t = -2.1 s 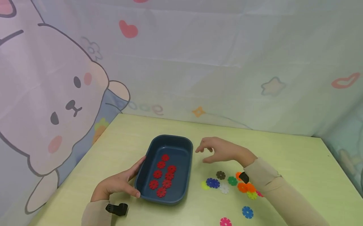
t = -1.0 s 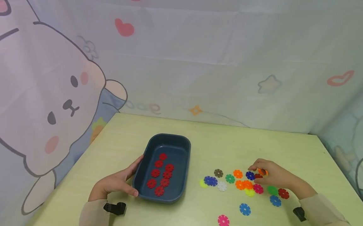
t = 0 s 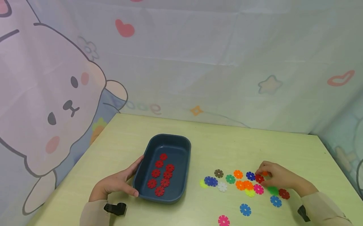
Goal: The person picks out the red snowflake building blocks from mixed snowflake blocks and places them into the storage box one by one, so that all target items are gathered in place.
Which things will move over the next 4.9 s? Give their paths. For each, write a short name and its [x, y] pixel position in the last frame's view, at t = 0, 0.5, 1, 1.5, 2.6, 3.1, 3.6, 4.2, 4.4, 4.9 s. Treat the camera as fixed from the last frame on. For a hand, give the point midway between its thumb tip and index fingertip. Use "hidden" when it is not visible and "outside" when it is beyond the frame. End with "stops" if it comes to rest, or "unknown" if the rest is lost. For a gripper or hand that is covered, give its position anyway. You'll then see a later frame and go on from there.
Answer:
red snowflake block: [259, 178] [260, 178] [260, 180] [260, 179] [237, 168] [209, 155] [182, 152] [169, 155] [168, 157] [171, 161]
right hand: [250, 177] [251, 177] [251, 178] [251, 177] [233, 164] [206, 151] [181, 148] [168, 150] [169, 152] [170, 154]

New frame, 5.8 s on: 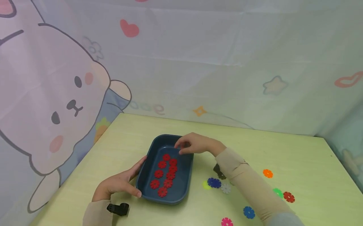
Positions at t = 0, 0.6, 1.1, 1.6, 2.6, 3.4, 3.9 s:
red snowflake block: [289, 197] [289, 197] [289, 197] [289, 197] [290, 195] [287, 191] [269, 174]
right hand: [177, 149] [221, 160] [259, 174] [275, 185] [281, 191] [278, 185] [262, 171]

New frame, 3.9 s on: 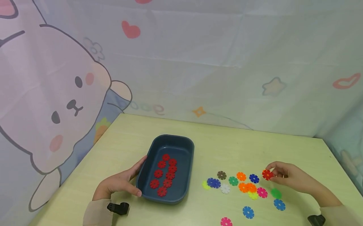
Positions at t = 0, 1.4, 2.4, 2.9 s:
red snowflake block: [268, 175] [176, 162] [164, 167] [164, 169]
right hand: [261, 171] [177, 158] [166, 162] [166, 163]

